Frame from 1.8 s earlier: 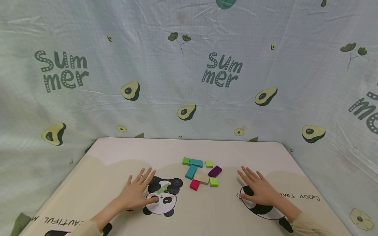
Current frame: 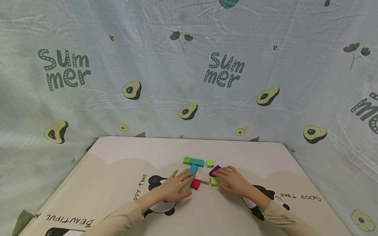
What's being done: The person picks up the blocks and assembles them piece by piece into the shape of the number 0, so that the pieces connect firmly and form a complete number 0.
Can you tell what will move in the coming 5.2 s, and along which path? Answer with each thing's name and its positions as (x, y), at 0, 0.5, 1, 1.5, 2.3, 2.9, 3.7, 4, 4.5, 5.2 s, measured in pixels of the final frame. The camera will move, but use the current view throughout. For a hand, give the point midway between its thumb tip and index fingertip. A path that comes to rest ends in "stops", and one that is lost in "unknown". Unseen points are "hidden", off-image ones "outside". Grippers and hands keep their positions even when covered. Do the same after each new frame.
natural wood rectangular block: (203, 178) (203, 178) (203, 178) (203, 178) (207, 179) (208, 180) (207, 181) (205, 186) (203, 197) (205, 202)
left hand: (191, 185) (198, 183) (200, 183) (200, 184) (201, 180) (203, 179) (201, 181) (199, 185) (199, 195) (201, 202)

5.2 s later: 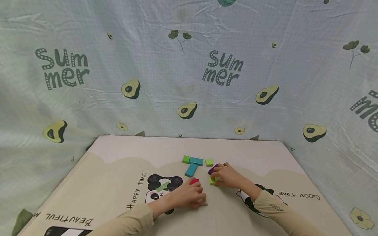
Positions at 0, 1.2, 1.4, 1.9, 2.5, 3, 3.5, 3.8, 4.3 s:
lime green square block: (213, 182) (213, 182) (213, 182) (213, 181) (213, 181) (213, 182) (215, 184) (218, 188) (218, 193)
right hand: (210, 182) (210, 182) (209, 182) (210, 182) (210, 183) (210, 184) (212, 186) (214, 190) (214, 194)

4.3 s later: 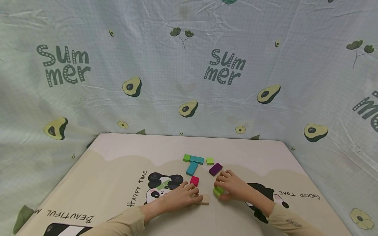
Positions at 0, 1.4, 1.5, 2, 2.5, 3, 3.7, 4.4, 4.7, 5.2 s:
lime green square block: (219, 191) (214, 197) stops
right hand: (214, 193) (210, 199) stops

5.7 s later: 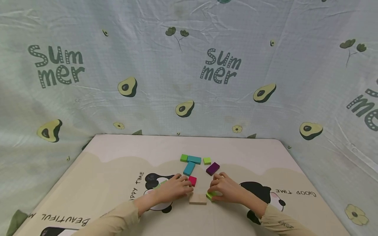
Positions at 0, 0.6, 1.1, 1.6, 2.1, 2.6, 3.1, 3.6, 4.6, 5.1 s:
red square block: (193, 181) (193, 181) (193, 181) (193, 182) (192, 182) (191, 183) (187, 186) (186, 190) stops
left hand: (188, 194) (189, 182) (191, 184) (189, 183) (188, 182) (187, 182) (185, 183) (183, 188) (183, 193) (183, 194)

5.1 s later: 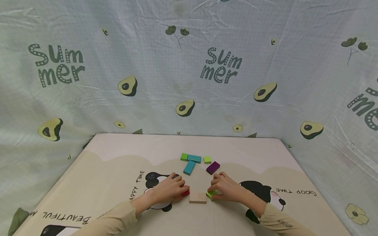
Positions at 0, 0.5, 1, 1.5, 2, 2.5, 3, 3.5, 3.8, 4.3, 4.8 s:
left hand: (183, 193) (183, 193) (183, 196) (182, 198) stops
right hand: (206, 196) (206, 196) (207, 197) (206, 197) (207, 197) (207, 192) (211, 177) (209, 169) (206, 169) (206, 170) (207, 176)

